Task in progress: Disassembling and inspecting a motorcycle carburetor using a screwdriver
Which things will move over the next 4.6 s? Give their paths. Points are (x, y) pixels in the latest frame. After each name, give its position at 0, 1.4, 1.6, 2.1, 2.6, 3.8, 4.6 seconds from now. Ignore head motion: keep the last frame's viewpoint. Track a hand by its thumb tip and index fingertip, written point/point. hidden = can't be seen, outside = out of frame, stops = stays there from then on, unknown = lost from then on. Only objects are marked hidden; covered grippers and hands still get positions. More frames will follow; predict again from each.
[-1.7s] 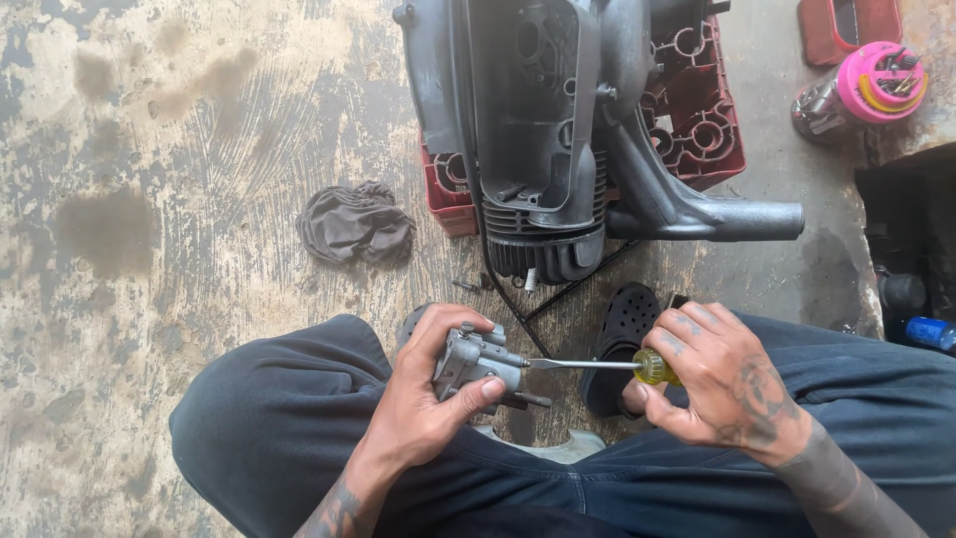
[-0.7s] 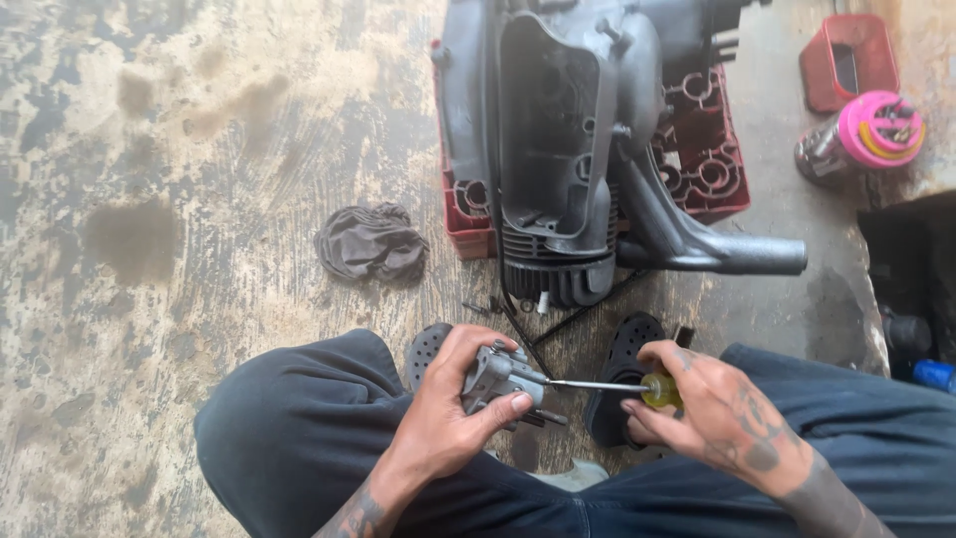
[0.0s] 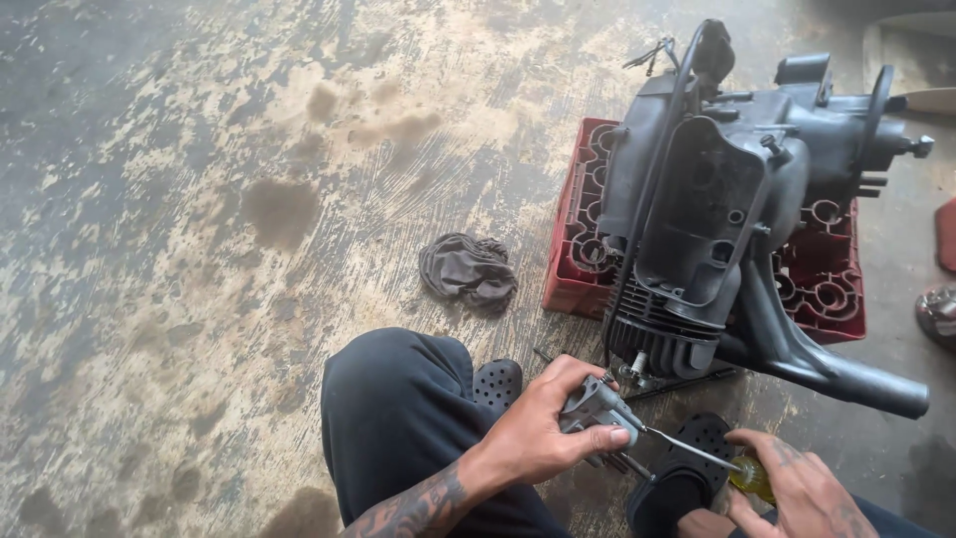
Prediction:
grey metal carburetor: (600, 414) (555, 387) (541, 381) (540, 376) (548, 386) (611, 408) (632, 447)
yellow-handled flathead screwdriver: (742, 472) (755, 461) (758, 467) (756, 473) (755, 478) (760, 473) (698, 483)
small brass carburetor jet: hidden hidden hidden hidden hidden (652, 425) (664, 468)
left hand: (622, 437)/(609, 383) (567, 404)/(571, 366) (548, 399)/(555, 361) (546, 394)/(555, 358) (559, 404)/(565, 365) (625, 429)/(626, 388) (646, 470)/(643, 425)
right hand: (740, 500)/(735, 439) (748, 482)/(766, 445) (750, 474)/(779, 455) (755, 486)/(774, 461) (748, 495)/(765, 466) (728, 480)/(712, 458) (664, 481)/(667, 472)

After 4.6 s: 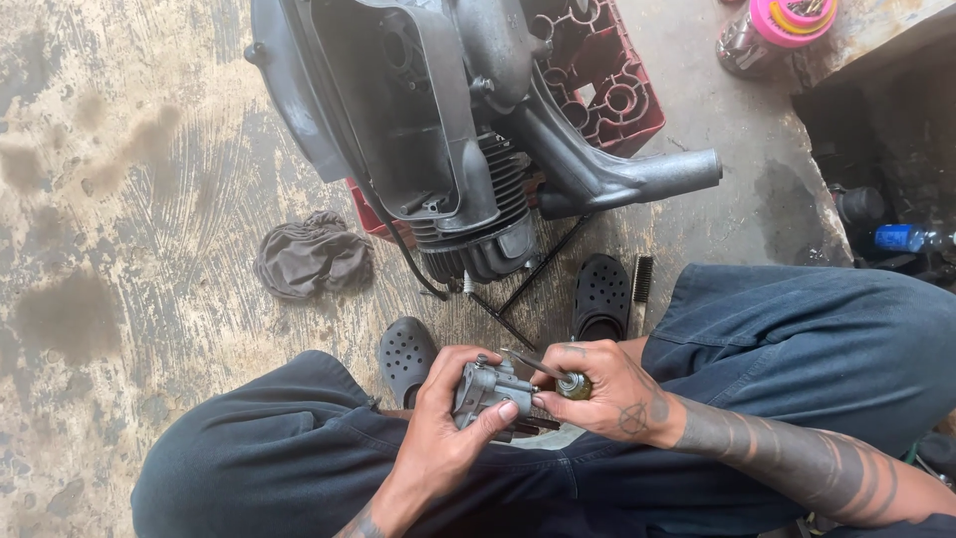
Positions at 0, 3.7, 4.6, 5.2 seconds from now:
grey metal carburetor: (494, 395) hidden (444, 403) (444, 404)
yellow-handled flathead screwdriver: (569, 384) (552, 370) (510, 389) (513, 392)
right hand: (541, 402)/(540, 392) (539, 373)/(526, 334) (489, 395)/(489, 385) (484, 393)/(491, 395)

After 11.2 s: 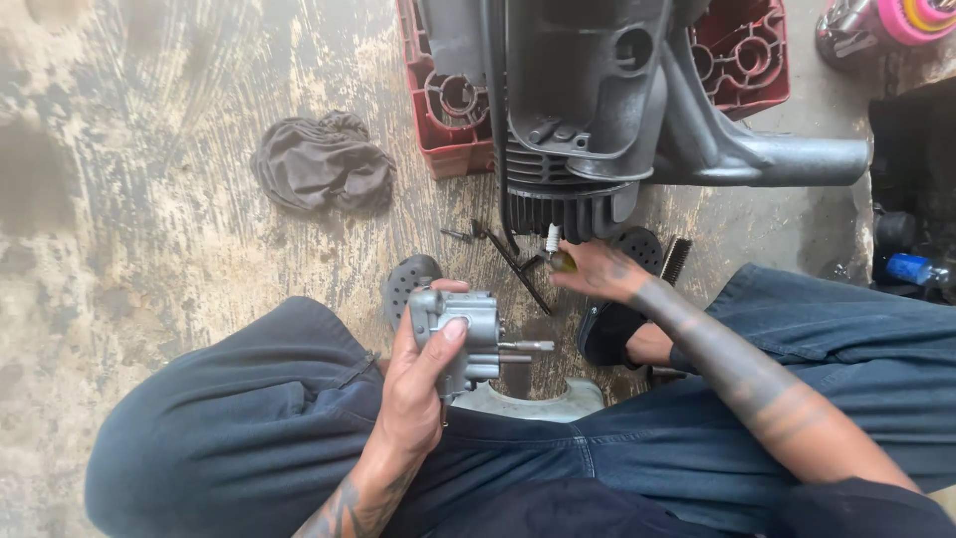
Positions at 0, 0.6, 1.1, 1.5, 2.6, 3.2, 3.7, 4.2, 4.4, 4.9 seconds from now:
grey metal carburetor: (456, 336) (423, 372) (447, 400) (455, 413) (461, 388) (462, 401) (470, 395) (461, 399) (464, 397) (473, 395)
yellow-handled flathead screwdriver: (562, 260) (631, 428) (641, 443) (647, 445) (621, 387) (629, 391) (632, 387) (626, 397) (625, 385) (634, 382)
left hand: (457, 329)/(464, 285) (412, 392)/(431, 320) (442, 436)/(465, 349) (447, 453)/(473, 364) (467, 416)/(475, 345) (471, 443)/(482, 365) (480, 438)/(488, 363) (470, 439)/(479, 357) (474, 435)/(479, 356) (480, 433)/(488, 357)
right hand: (554, 279)/(567, 258) (637, 421)/(571, 414) (655, 442)/(583, 436) (660, 440)/(589, 445) (627, 409)/(616, 374) (614, 425)/(640, 384) (613, 423)/(644, 375) (608, 420)/(631, 378) (617, 414)/(611, 353) (625, 408)/(619, 345)

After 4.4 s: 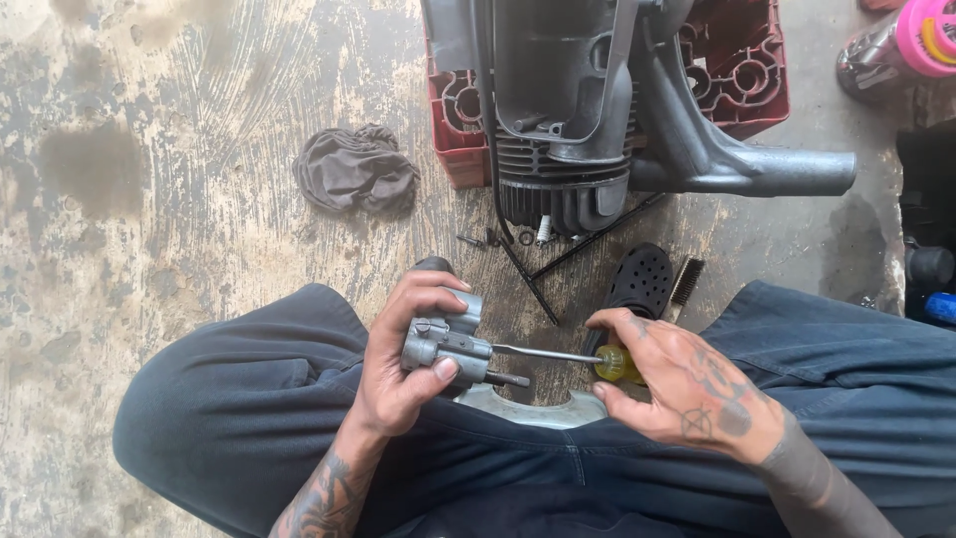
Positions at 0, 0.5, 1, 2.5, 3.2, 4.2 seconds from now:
grey metal carburetor: (448, 344) (457, 344) (459, 347) (516, 368) stops
yellow-handled flathead screwdriver: (611, 362) (619, 358) (626, 363) (593, 362) (589, 366) (586, 360)
left hand: (453, 376)/(466, 311) (460, 377)/(474, 313) (462, 379)/(476, 317) (519, 389)/(531, 335) stops
right hand: (601, 388)/(600, 331) (609, 382)/(606, 322) (600, 374)/(624, 342) (559, 382)/(557, 374) stops

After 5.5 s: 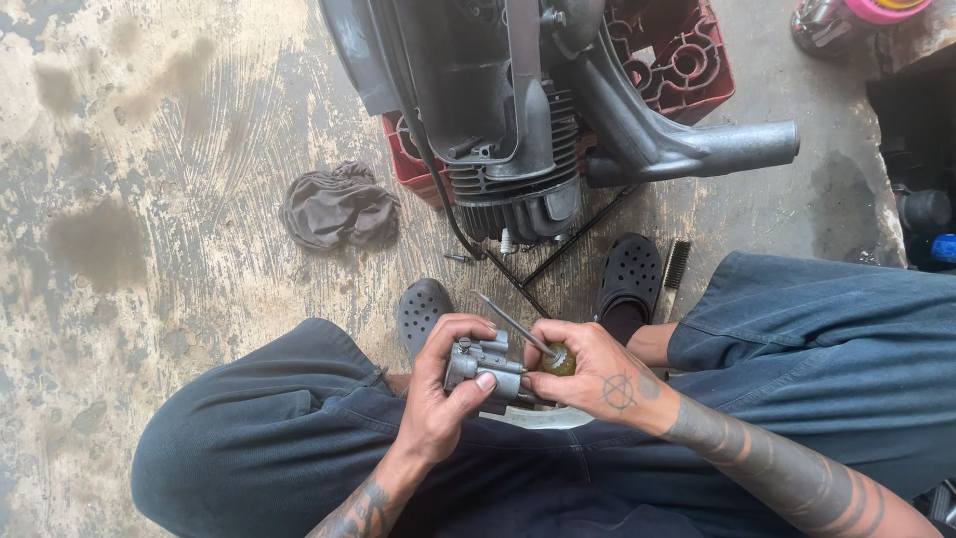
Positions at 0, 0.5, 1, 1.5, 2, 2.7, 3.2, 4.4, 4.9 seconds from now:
grey metal carburetor: (484, 368) (459, 358) (395, 358) (385, 353) (385, 356) (382, 383) (372, 391) (369, 394) (378, 384)
yellow-handled flathead screwdriver: (556, 357) (573, 349) (580, 289) (579, 278) (554, 340) (580, 403) (577, 408) (576, 411) (568, 410)
left hand: (488, 387)/(493, 339) (461, 378)/(468, 327) (385, 359)/(399, 314) (377, 356)/(393, 311) (378, 380)/(397, 322) (374, 416)/(398, 350) (364, 429)/(394, 360) (370, 433)/(392, 366) (381, 422)/(399, 356)
right hand: (530, 382)/(533, 378) (554, 373)/(559, 369) (576, 303)/(581, 303) (569, 292)/(574, 273) (555, 352)/(525, 332) (592, 393)/(525, 390) (586, 384)/(521, 402) (594, 404)/(523, 402) (582, 415)/(519, 398)

